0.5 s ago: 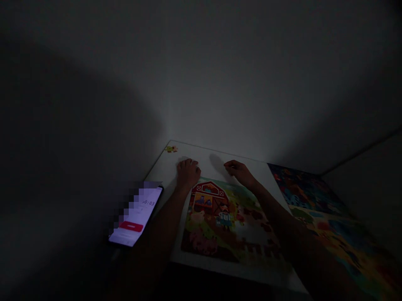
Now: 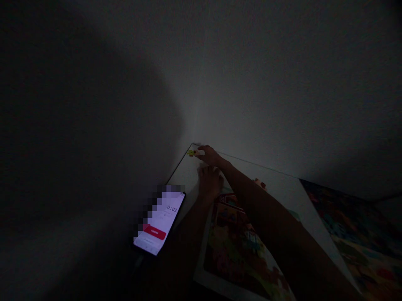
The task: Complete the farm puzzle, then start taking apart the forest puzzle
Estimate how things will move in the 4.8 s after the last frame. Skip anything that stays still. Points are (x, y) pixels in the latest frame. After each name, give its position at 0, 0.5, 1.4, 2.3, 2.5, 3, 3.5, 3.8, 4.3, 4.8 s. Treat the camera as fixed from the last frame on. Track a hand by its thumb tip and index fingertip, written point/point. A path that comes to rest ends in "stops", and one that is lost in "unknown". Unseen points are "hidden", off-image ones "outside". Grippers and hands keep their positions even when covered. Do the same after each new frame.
yellow-green puzzle piece: (193, 153) (201, 154) (216, 155) (270, 198) (272, 204) (270, 211) (272, 221) (273, 231) (276, 241) (278, 250)
left hand: (220, 176)/(218, 171) (219, 176)/(217, 168) (220, 175)/(220, 170) (220, 174)/(220, 171) (220, 174)/(220, 171) (244, 190)/(245, 188) (266, 220)/(260, 222) (270, 225)/(261, 230) (258, 216)/(258, 214) (252, 216)/(256, 204)

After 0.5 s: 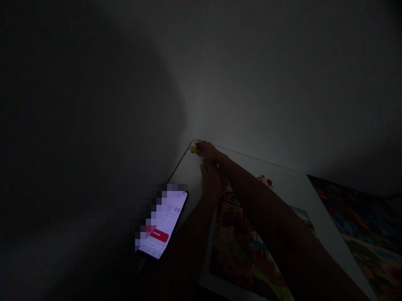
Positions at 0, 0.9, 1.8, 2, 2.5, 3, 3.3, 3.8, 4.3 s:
yellow-green puzzle piece: (204, 149) (219, 151) (279, 197) (282, 204) (279, 211) (282, 222) (284, 233) (287, 243) (289, 253)
left hand: (223, 173)/(220, 164) (223, 172)/(223, 167) (223, 171)/(223, 168) (224, 171)/(223, 168) (250, 188)/(250, 185) (274, 220)/(267, 222) (279, 225)/(268, 230) (265, 215)/(264, 213) (259, 215)/(262, 202)

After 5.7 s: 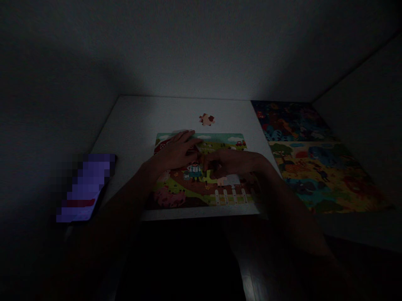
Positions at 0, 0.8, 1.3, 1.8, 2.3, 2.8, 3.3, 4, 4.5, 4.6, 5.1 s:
left hand: (196, 153)/(200, 141) (196, 154)/(200, 142) (197, 154)/(200, 142) (197, 153)/(200, 141) (197, 154)/(201, 142) (204, 166)/(207, 149) (208, 169)/(208, 150) stops
right hand: (215, 177)/(206, 174) (214, 176)/(207, 173) (215, 175)/(208, 174) (215, 174)/(208, 174) (215, 173)/(207, 173) (215, 163)/(210, 165) (214, 160)/(212, 160) (217, 173)/(215, 171) (217, 170)/(214, 169) (217, 169)/(215, 168) (216, 172)/(213, 172)

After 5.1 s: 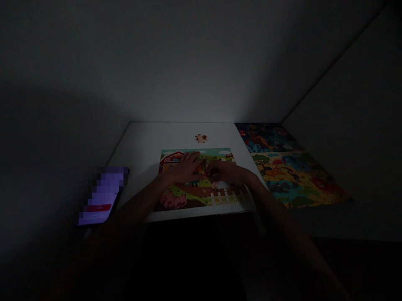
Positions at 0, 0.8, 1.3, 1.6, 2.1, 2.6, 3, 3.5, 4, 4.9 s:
yellow-green puzzle piece: (204, 182) hidden hidden hidden (194, 181) stops
pink and brown cow puzzle piece: (201, 138) (201, 138) (201, 138) (201, 138) (201, 138) (201, 137) (203, 135) (208, 137) (210, 157) (209, 174)
left hand: (204, 178)/(204, 160) (206, 180)/(208, 171) (204, 187)/(207, 175) (201, 187)/(204, 176) (182, 192)/(184, 179) (174, 191)/(175, 176) stops
right hand: (211, 179)/(208, 178) (211, 180)/(207, 176) (211, 180)/(209, 178) (207, 175)/(207, 174) (203, 149)/(204, 149) (199, 141)/(204, 138) (202, 139)/(210, 134) (210, 135)/(216, 133) (210, 153)/(208, 148) (207, 170)/(202, 169)

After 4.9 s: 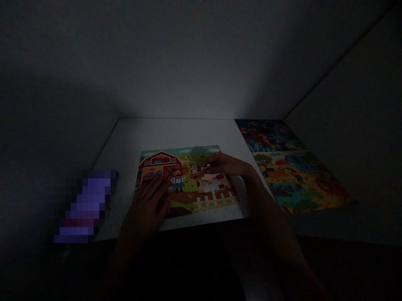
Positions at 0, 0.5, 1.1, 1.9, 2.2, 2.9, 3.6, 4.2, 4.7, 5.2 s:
right hand: (206, 173)/(200, 172) (205, 176)/(201, 174) (208, 179)/(205, 177) (209, 183)/(207, 180) (208, 180)/(208, 178) (209, 181)/(205, 178) (208, 181)/(204, 180) stops

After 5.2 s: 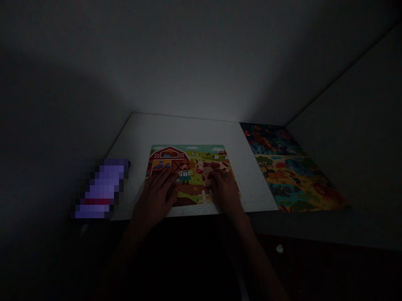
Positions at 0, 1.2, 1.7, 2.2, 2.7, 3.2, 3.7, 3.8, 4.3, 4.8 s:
farm puzzle: (191, 174) (191, 174) (191, 174) (191, 174) (191, 174) (191, 174) (191, 174) (191, 177) (197, 179) (216, 180)
left hand: (177, 188)/(178, 175) (176, 189)/(178, 177) (174, 191)/(177, 183) (206, 180)/(209, 173) (208, 174)/(213, 167) (207, 179)/(212, 171) (195, 189)/(196, 179) (187, 189)/(189, 176) (179, 195)/(179, 178) (202, 200)/(199, 181)
right hand: (213, 180)/(208, 177) (212, 184)/(208, 176) (212, 185)/(209, 178) (213, 185)/(209, 180) (213, 187)/(209, 180) (214, 185)/(210, 182) (210, 182)/(212, 171) (209, 183)/(213, 168) (214, 189)/(220, 173) (234, 193)/(237, 176)

